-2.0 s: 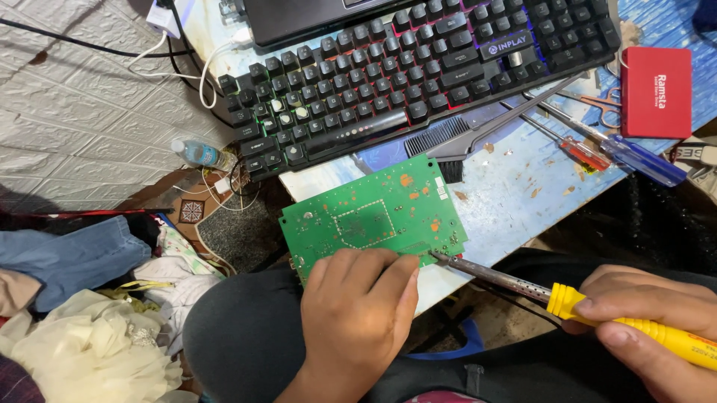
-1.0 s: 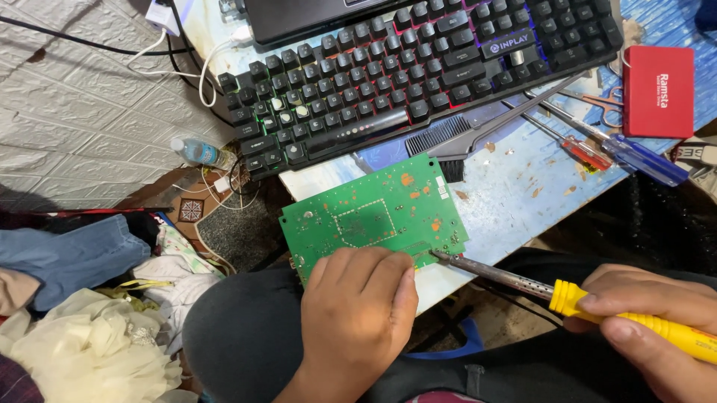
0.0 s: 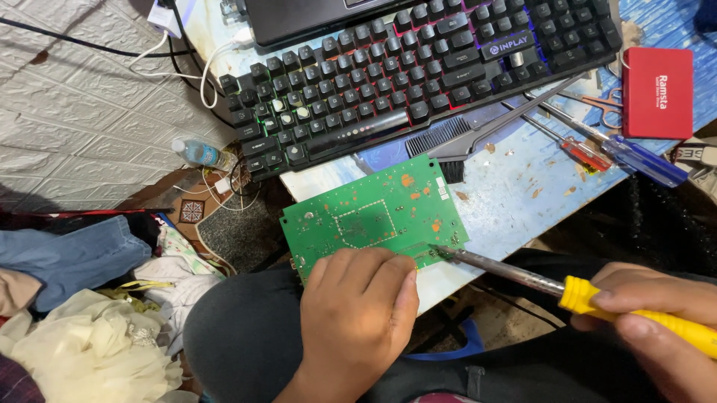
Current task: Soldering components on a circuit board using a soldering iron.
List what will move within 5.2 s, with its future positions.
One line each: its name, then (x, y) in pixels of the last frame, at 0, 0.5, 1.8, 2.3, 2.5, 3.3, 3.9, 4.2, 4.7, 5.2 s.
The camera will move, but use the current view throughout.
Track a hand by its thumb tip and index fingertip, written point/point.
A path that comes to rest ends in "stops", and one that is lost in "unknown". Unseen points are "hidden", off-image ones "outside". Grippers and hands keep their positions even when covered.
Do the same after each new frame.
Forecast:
right hand: (629, 323)/(597, 298) (618, 324)/(586, 301) (624, 319)/(589, 296) (611, 320)/(582, 298) (613, 321)/(582, 300) (613, 321)/(582, 301) (611, 323)/(580, 301) (612, 323)/(580, 300) (614, 322)/(580, 299) (617, 317)/(586, 294)

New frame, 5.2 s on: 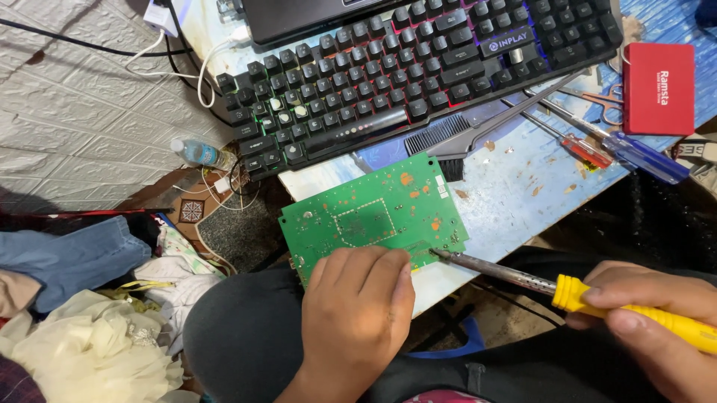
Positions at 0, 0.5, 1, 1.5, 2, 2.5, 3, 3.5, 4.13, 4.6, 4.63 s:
yellow-handled soldering iron: (574, 296) (572, 295) (571, 296) (577, 296) (593, 295) (579, 300) stops
right hand: (618, 315)/(586, 292) (614, 316)/(584, 293) (613, 316)/(584, 295) (636, 322)/(603, 295) (649, 319)/(613, 294) (628, 325)/(590, 302) (625, 325)/(589, 302) (633, 325)/(595, 300) (627, 315)/(591, 292) stops

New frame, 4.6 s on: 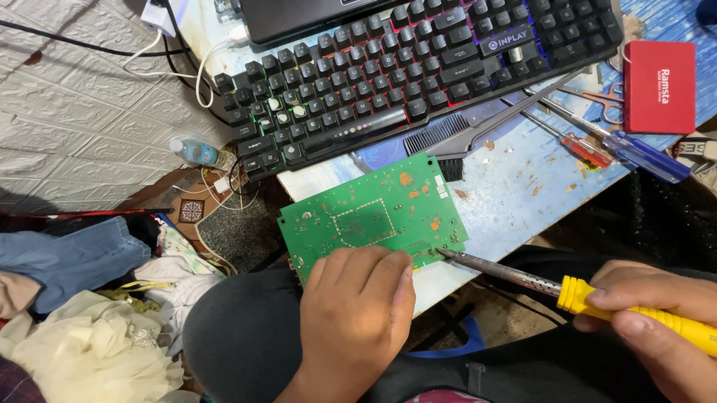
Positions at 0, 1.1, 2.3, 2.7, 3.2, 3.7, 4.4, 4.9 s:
green circuit board: (372, 221) (372, 221) (372, 221) (372, 221) (372, 221) (367, 230) (336, 224) (334, 221)
yellow-handled soldering iron: (578, 296) (690, 285) (513, 283) (535, 285) (619, 247) (598, 226) (620, 225) (621, 219)
small spool of solder wire: hidden hidden (444, 384) outside (335, 338) hidden hidden hidden
left hand: (405, 271)/(406, 264) (399, 274)/(403, 268) (462, 337)/(483, 327) (487, 360)/(507, 358) (358, 334)/(342, 314) (308, 319)/(305, 294) (245, 256)/(225, 306) (244, 240)/(220, 288)
right hand: (624, 317)/(592, 294) (670, 283)/(677, 272) (490, 355)/(529, 324) (518, 346)/(550, 327) (643, 315)/(642, 286) (612, 283)/(611, 257) (630, 277)/(628, 253) (632, 269)/(629, 246)

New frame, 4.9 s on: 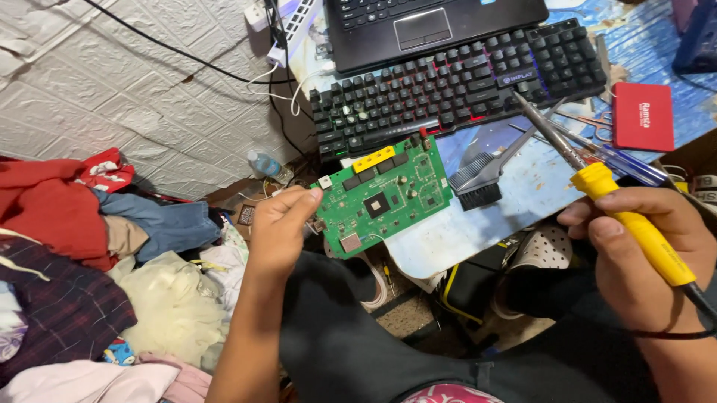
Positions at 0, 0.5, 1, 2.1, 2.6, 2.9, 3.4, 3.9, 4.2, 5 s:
green circuit board: (381, 195) (386, 197) (389, 200) (399, 197) (411, 200) stops
yellow-handled soldering iron: (595, 182) (595, 185) (594, 185) (584, 193) (559, 223) (571, 235) (568, 230) (534, 240) (560, 233) (593, 286)
left hand: (317, 192)/(296, 221) (316, 201)/(299, 235) (315, 208)/(300, 244) (347, 244)/(354, 231) (470, 293)/(489, 291) (514, 300)/(523, 301) (473, 312)/(490, 300) (489, 303)/(488, 318) (479, 300)/(478, 303) (424, 195)/(418, 192)
right hand: (603, 218)/(604, 205) (604, 222)/(604, 207) (602, 221)/(602, 206) (611, 236)/(599, 205) (534, 307)/(550, 272) (536, 303)/(565, 286) (536, 296)/(557, 276) (513, 312)/(515, 296) (534, 302)/(548, 278) (601, 329)/(599, 291)

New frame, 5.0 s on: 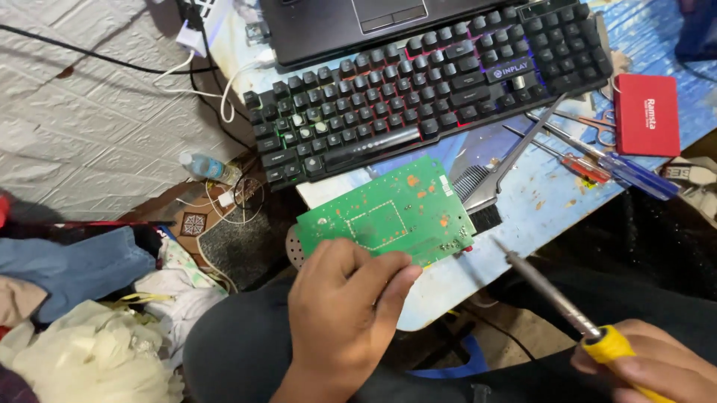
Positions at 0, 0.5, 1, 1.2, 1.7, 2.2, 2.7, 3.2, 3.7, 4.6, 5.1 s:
yellow-handled soldering iron: (608, 346) (550, 351) (557, 356) (551, 354) (541, 351) (537, 352) (537, 352) (552, 351) (586, 270) (567, 285) (605, 286)
left hand: (413, 270)/(404, 262) (410, 258)/(395, 254) (412, 266)/(411, 258) (412, 261)/(406, 254) (413, 262)/(410, 253) (414, 263)/(408, 254) (414, 262)/(408, 255) (413, 263)/(408, 253) (407, 255)/(403, 247) stops
right hand: (621, 399)/(618, 357) (565, 398)/(554, 338) (573, 401)/(562, 352) (568, 398)/(555, 351) (558, 391)/(545, 345) (555, 392)/(542, 346) (554, 393)/(540, 347) (574, 393)/(567, 352) (651, 297)/(616, 267) (616, 306)/(587, 280) (647, 315)/(616, 282)

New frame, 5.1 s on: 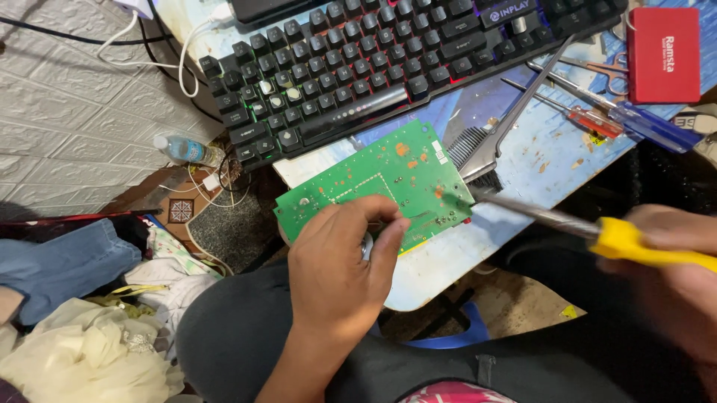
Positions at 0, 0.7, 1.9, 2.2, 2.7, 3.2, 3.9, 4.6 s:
yellow-handled soldering iron: (618, 240) (610, 247) (573, 246) stops
right hand: (666, 267)/(631, 235) (679, 267)/(637, 236) (631, 269)/(595, 239) (624, 272)/(594, 243) (628, 270)/(597, 240) (625, 270)/(593, 242) stops

